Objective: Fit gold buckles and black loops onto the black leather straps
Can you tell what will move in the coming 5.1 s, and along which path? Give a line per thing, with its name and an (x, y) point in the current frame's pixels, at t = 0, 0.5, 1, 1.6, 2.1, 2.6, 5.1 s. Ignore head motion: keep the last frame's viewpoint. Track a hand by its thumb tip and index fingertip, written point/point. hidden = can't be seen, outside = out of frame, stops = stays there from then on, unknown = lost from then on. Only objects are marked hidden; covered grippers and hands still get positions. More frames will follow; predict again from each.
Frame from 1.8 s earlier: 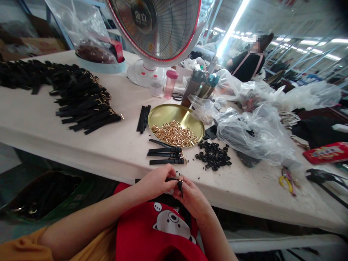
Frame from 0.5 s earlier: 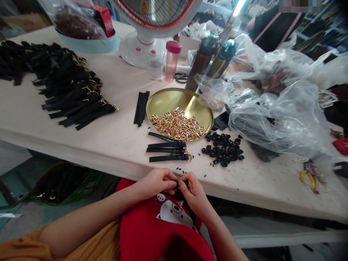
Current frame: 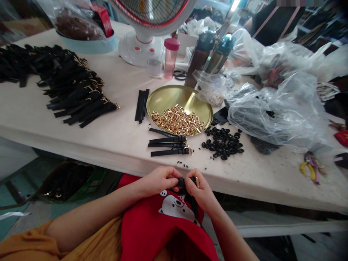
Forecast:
black leather strap with gold buckle: (182, 183) (182, 179) (180, 180) (180, 190) (183, 188) (183, 165) hidden
small bunch of buckled black straps: (170, 144) (170, 144) (170, 144) (170, 144) (170, 144) (170, 144) (95, 103)
left hand: (179, 183)/(182, 182) (181, 181)/(177, 188) (181, 181)/(174, 190) (182, 195)/(176, 202) (179, 191)/(174, 198) (182, 169)/(179, 176) (103, 109)/(81, 87)
right hand: (186, 179)/(187, 182) (186, 175)/(185, 178) (184, 176)/(184, 180) (184, 185)/(181, 182) (192, 180)/(185, 178) (188, 161)/(182, 159) unknown

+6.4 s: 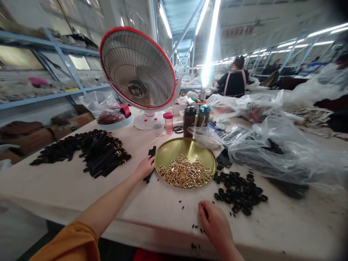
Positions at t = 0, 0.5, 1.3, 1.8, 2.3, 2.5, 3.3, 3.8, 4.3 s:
stack of plain black straps: (151, 162) (142, 181) stops
black leather strap: hidden hidden (182, 202) (203, 219) (204, 223) (196, 233) (191, 232) (203, 217) (200, 225)
small black loop: hidden hidden hidden hidden hidden hidden (246, 193) (235, 202) (212, 219)
left hand: (154, 163)/(155, 157) (144, 176)/(143, 170) (182, 196)/(176, 197) (194, 212)/(194, 210) (194, 213)/(194, 212) (200, 217)/(193, 214) (200, 218)/(198, 210) (207, 222)/(206, 223) (201, 229)/(201, 241)
right hand: (200, 207)/(199, 209) (201, 209)/(199, 210) (194, 229)/(192, 237) (229, 238)/(226, 243) (231, 244)/(225, 246) outside (246, 195)/(245, 193) (236, 199)/(236, 199) (215, 222)/(214, 214)

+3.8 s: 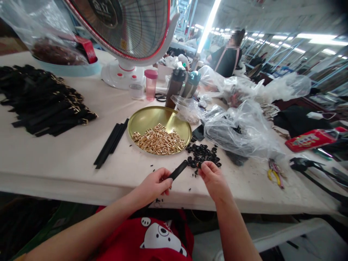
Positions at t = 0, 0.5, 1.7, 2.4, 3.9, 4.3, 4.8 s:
black leather strap: (170, 178) (167, 185) (151, 165) (148, 173) (158, 185) (162, 187) (165, 187)
small black loop: (200, 167) (178, 180) hidden hidden hidden hidden hidden
gold buckle: hidden hidden (171, 140) (162, 169) (163, 184) (160, 193) (162, 194)
left hand: (173, 182)/(172, 183) (167, 188)/(165, 196) (153, 167)/(152, 173) (160, 172)/(159, 174) (158, 190)/(160, 194) (161, 191)/(159, 197) (164, 195)/(162, 200)
right hand: (201, 165)/(201, 164) (181, 182)/(181, 176) (171, 140)/(170, 142) (161, 172)/(164, 164) (166, 181)/(164, 178) (163, 189)/(161, 190) (169, 187)/(168, 191)

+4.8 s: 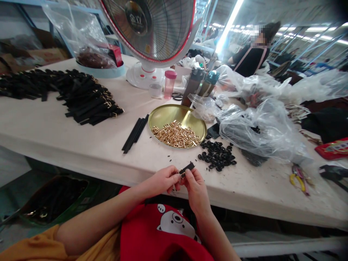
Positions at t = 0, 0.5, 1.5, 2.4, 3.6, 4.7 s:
black leather strap: (183, 171) (182, 169) (184, 174) (188, 165) (186, 168) (182, 160)
gold buckle: (180, 176) (179, 172) (182, 174) (187, 166) (185, 169) (179, 158)
left hand: (182, 177)/(180, 181) (181, 172)/(179, 175) (182, 178)/(180, 181) (191, 169)/(183, 174) (185, 174)/(182, 175) (183, 161)/(182, 159)
right hand: (186, 171)/(185, 175) (186, 168)/(183, 171) (186, 174)/(183, 172) (188, 168)/(186, 164) (189, 169)/(190, 169) (185, 162)/(183, 162)

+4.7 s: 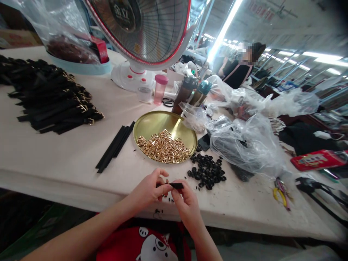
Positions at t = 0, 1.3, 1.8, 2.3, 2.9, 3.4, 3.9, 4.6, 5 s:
black leather strap: (170, 186) (161, 180) (169, 184) (171, 192) (168, 195) (170, 197) (168, 199) (163, 208) (165, 204)
gold buckle: (166, 182) hidden hidden hidden hidden (165, 193) (165, 195) (173, 198) (177, 200)
small black loop: hidden (200, 163) (182, 183) (179, 190) (175, 194) hidden hidden hidden hidden
left hand: (172, 186)/(170, 181) (163, 180)/(161, 184) (171, 186)/(170, 189) (169, 193)/(167, 198) (170, 199)/(172, 197) (165, 199)/(168, 191) (167, 198)/(164, 194) (165, 212)/(163, 209) (166, 212)/(164, 208)
right hand: (174, 189)/(171, 188) (199, 164)/(199, 167) (179, 187)/(181, 186) (181, 189)/(181, 190) (179, 193)/(176, 191) (185, 190)/(173, 194) (172, 196)/(167, 195) (176, 207)/(173, 206) (171, 199)/(174, 195)

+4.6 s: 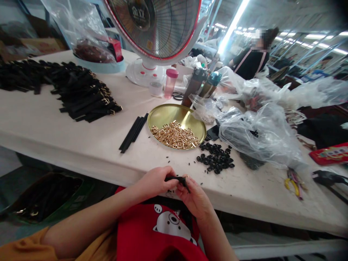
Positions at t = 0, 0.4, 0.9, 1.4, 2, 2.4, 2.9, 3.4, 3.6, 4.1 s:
black leather strap: (176, 179) (177, 177) (179, 177) (173, 186) (179, 184) (178, 182) (178, 191) (179, 190) (172, 198) (167, 199)
gold buckle: (184, 173) (188, 174) (190, 178) (190, 185) (193, 186) (192, 186) (193, 193) (193, 191) (192, 194) (194, 185)
left hand: (177, 182)/(175, 181) (178, 182)/(177, 180) (176, 178)/(178, 176) (176, 183)/(172, 188) (179, 185)/(176, 188) (179, 186)/(173, 190) (178, 194)/(173, 201) (180, 193)/(175, 200) (179, 196)/(173, 205) (181, 186)/(178, 199)
right hand: (187, 178)/(185, 179) (182, 173)/(185, 172) (180, 174)/(181, 175) (179, 183)/(179, 185) (182, 182)/(181, 184) (183, 180)/(183, 182) (183, 188)/(180, 187) (183, 186)/(180, 182) (182, 190)/(177, 186) (185, 184)/(180, 179)

